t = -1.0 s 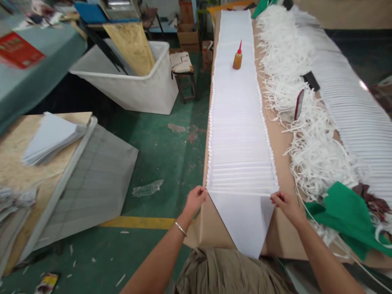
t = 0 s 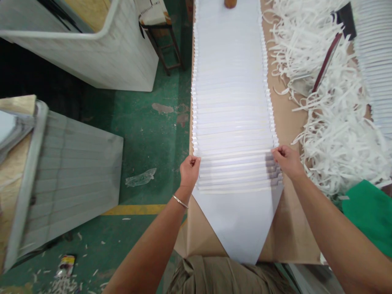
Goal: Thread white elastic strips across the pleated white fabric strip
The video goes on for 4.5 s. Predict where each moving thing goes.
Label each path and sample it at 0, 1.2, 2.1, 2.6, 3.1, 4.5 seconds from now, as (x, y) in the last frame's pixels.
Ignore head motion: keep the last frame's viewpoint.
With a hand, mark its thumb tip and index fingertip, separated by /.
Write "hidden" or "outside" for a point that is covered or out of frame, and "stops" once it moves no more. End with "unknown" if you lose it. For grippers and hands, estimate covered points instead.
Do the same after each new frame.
white elastic strip: hidden hidden (300, 142) (295, 171) (288, 211) (238, 147)
left hand: (199, 160)/(198, 163) (201, 159)/(200, 162) (215, 183)/(217, 183) unknown
right hand: (273, 151)/(275, 155) (271, 151)/(272, 154) (293, 149)/(291, 150) unknown

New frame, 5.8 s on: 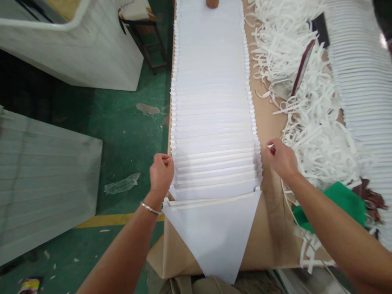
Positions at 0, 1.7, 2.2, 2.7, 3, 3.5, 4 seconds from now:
white elastic strip: (271, 146) (212, 211) (213, 164) (215, 146) stops
left hand: (172, 160)/(169, 159) (189, 206)/(185, 212) (181, 170)/(180, 174) (180, 154)/(181, 156) stops

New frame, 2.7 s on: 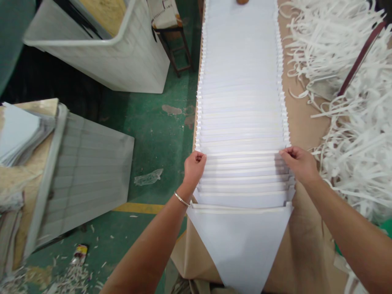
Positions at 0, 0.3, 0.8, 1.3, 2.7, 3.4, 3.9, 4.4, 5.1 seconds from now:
white elastic strip: hidden hidden hidden hidden (302, 195) (287, 194) (248, 163) (245, 146) (241, 145)
left hand: (204, 158)/(204, 160) (206, 156)/(205, 158) (206, 156)/(205, 159) (206, 157)/(205, 159) (269, 206)/(273, 204) (261, 206)/(253, 204) (207, 165)/(205, 168) (204, 151)/(202, 154) (205, 149)/(203, 153)
right hand: (281, 152)/(282, 156) (282, 151)/(283, 156) (280, 152)/(281, 155) (279, 152)/(281, 155) (272, 206)/(269, 206) (254, 200)/(259, 203) (287, 160)/(288, 166) unknown

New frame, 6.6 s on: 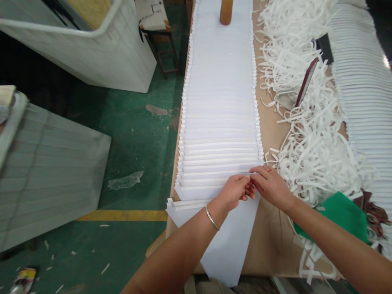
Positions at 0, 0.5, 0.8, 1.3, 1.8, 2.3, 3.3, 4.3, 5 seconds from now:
white elastic strip: (269, 166) (245, 176) (223, 156) (223, 140) (221, 139) (220, 139) (223, 140) (223, 140) hidden
white triangular fabric piece: (220, 235) (220, 235) (220, 235) (220, 235) (220, 235) (220, 235) (218, 232) (219, 246) (225, 235)
left hand: (253, 174)/(255, 185) (219, 176)/(220, 181) (188, 157)/(185, 162) (186, 143)/(185, 147) (187, 142)/(185, 145) (187, 142)/(185, 145) (200, 206)/(203, 190) (209, 208)/(209, 202) (174, 210)/(178, 208)
right hand: (254, 180)/(250, 180) (243, 177)/(244, 183) (253, 155)/(256, 160) (254, 138)/(258, 141) (253, 138)/(255, 141) (253, 139)/(254, 142) (244, 190)/(246, 177) (221, 250)/(225, 233) (229, 238)/(230, 220)

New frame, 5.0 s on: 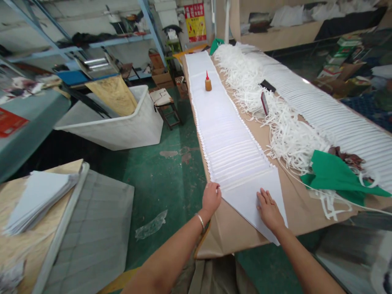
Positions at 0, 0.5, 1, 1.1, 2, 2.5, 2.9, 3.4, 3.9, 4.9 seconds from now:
white elastic strip: hidden hidden (241, 181) (240, 181) (235, 143) (219, 148) (207, 152) (209, 148) (211, 147) (228, 137)
white triangular fabric piece: (257, 200) (247, 180) stops
left hand: (218, 190)/(220, 188) (155, 179)/(156, 182) (171, 137)/(173, 139) (174, 138)/(176, 140) (220, 146)/(223, 148) (208, 151)/(204, 154) (200, 153)/(199, 156) (199, 150)/(205, 151) stops
right hand: (262, 206)/(257, 194) (264, 209)/(257, 197) (258, 181)/(256, 186) (259, 167)/(259, 172) (225, 144)/(225, 151) (208, 150)/(207, 151) (209, 151)/(209, 152) (211, 148)/(212, 151) (211, 147)/(212, 150) (249, 137)/(250, 139)

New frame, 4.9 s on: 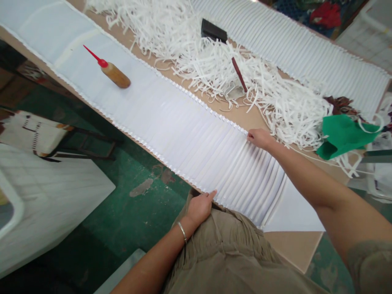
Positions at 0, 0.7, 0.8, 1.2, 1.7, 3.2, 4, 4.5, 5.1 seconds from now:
white elastic strip: hidden hidden hidden (281, 128) (251, 198) (230, 161) stops
left hand: (208, 202)/(215, 192) (209, 199)/(215, 192) (210, 197)/(214, 194) (214, 196)/(218, 194) (248, 202)/(247, 206) (212, 189)/(212, 193) stops
right hand: (249, 138)/(249, 139) (256, 132)/(256, 132) (268, 129)/(271, 129) (278, 127)/(279, 128) (254, 201)/(258, 205) (248, 136)/(250, 137) (245, 136)/(246, 137) stops

